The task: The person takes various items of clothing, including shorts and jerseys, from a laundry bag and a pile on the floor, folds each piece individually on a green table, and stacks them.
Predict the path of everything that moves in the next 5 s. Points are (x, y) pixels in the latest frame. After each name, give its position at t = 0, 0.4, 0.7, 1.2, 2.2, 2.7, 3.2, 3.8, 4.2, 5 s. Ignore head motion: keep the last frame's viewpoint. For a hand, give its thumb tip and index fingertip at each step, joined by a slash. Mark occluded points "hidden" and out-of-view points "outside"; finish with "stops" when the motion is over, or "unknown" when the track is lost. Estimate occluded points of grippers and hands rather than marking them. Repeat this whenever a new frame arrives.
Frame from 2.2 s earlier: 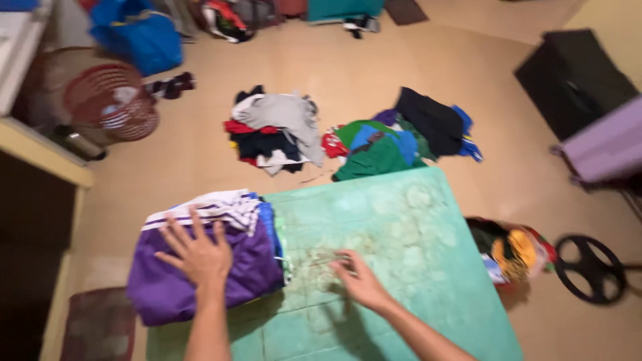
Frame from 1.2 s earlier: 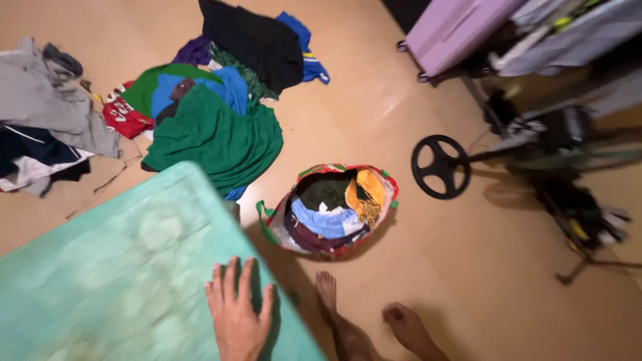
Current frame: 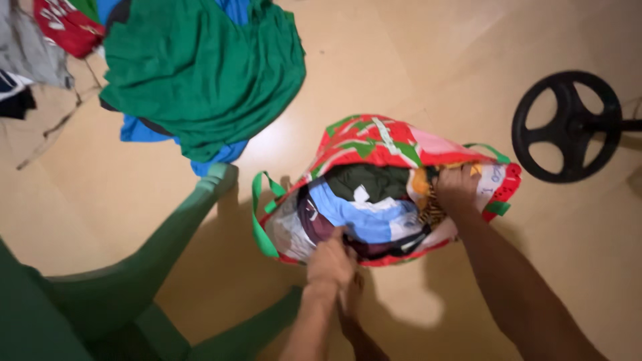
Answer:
yellow shorts with green waistband: (431, 194) (479, 242) hidden hidden hidden hidden hidden outside outside outside
left hand: (353, 250)/(344, 227) (435, 304)/(412, 217) unknown
right hand: (439, 180)/(448, 175) (525, 265)/(524, 275) unknown

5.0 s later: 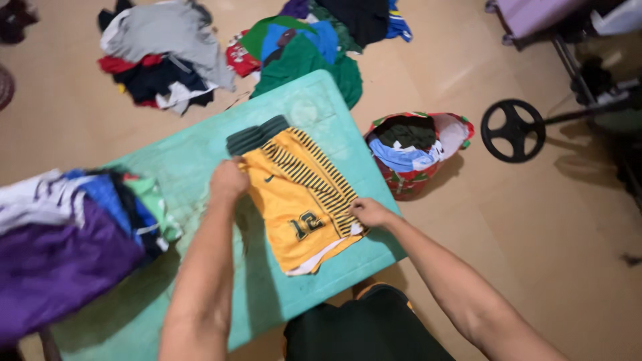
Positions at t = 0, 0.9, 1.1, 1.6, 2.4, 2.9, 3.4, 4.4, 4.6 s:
yellow shorts with green waistband: (294, 196) (299, 206) (303, 204) (303, 205) (313, 226) (290, 180) (278, 188) outside outside
left hand: (246, 175)/(247, 161) (256, 152)/(251, 140) (265, 143)/(261, 133) (285, 237)/(264, 233) (288, 287)/(260, 272) (233, 209)/(232, 211) (270, 197)/(264, 197) outside outside
right hand: (349, 210)/(349, 214) (361, 233)/(365, 230) (364, 237)/(370, 231) (355, 228)/(363, 218) (367, 239)/(371, 222) (337, 141)/(338, 136) (285, 191)/(297, 184) (21, 234)/(72, 195) (71, 229)/(112, 200)

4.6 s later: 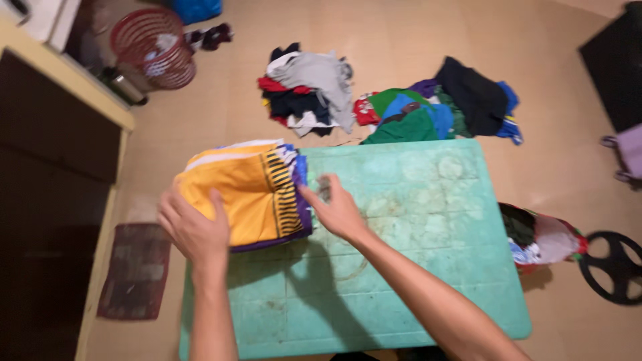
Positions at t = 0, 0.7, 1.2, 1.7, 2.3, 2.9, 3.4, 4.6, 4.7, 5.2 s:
yellow shorts with green waistband: (239, 196) hidden hidden hidden hidden hidden hidden hidden hidden (268, 182)
light blue and white garment: (524, 253) (524, 253) (524, 253) (493, 247) (482, 253) (493, 257) (488, 262) (501, 266) (514, 255) (550, 244)
left hand: (216, 193)/(178, 182) (289, 197)/(269, 181) (490, 266)/(488, 250) (478, 252)/(473, 242) (468, 257)/(464, 259) (477, 253)/(450, 244) (475, 262)/(465, 258) (489, 264)/(478, 254) (502, 249)/(485, 238) (441, 198)/(436, 191)
right hand: (304, 194)/(322, 184) outside (546, 303)/(551, 308) (499, 273)/(505, 258) (504, 275)/(505, 275) (519, 275)/(515, 271) (504, 252)/(506, 244) (509, 232)/(514, 223) (523, 226)/(531, 219) (504, 189)/(489, 193)

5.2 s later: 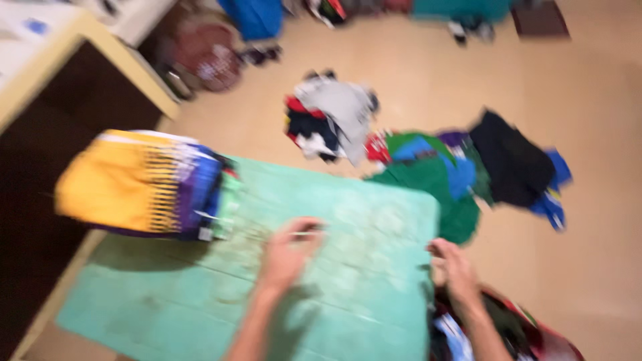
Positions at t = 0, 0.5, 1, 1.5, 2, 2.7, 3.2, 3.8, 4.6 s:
yellow shorts with green waistband: (120, 183) (120, 183) (121, 191) (117, 191) (98, 186) (99, 165) (91, 169) (135, 176) (125, 177)
stack of folded purple, blue and black shorts: (196, 196) (196, 196) (177, 175) (175, 175) (170, 168) (158, 183) (158, 185) (202, 207) (181, 206)
left hand: (320, 239)/(320, 229) (67, 193)/(49, 185) (122, 194)/(142, 201) (126, 196)/(145, 204) (154, 238)/(141, 182) (127, 200)/(127, 190) (130, 210)/(130, 186) (165, 188)/(181, 182) (124, 192)/(149, 197)
right hand: (449, 248)/(435, 249) (208, 182)/(237, 182) (129, 192)/(170, 185) (120, 189)/(172, 181) (157, 183)/(178, 175) (216, 180)/(205, 187) (164, 155)/(176, 171) (194, 190)/(205, 181) (160, 168)/(174, 164)

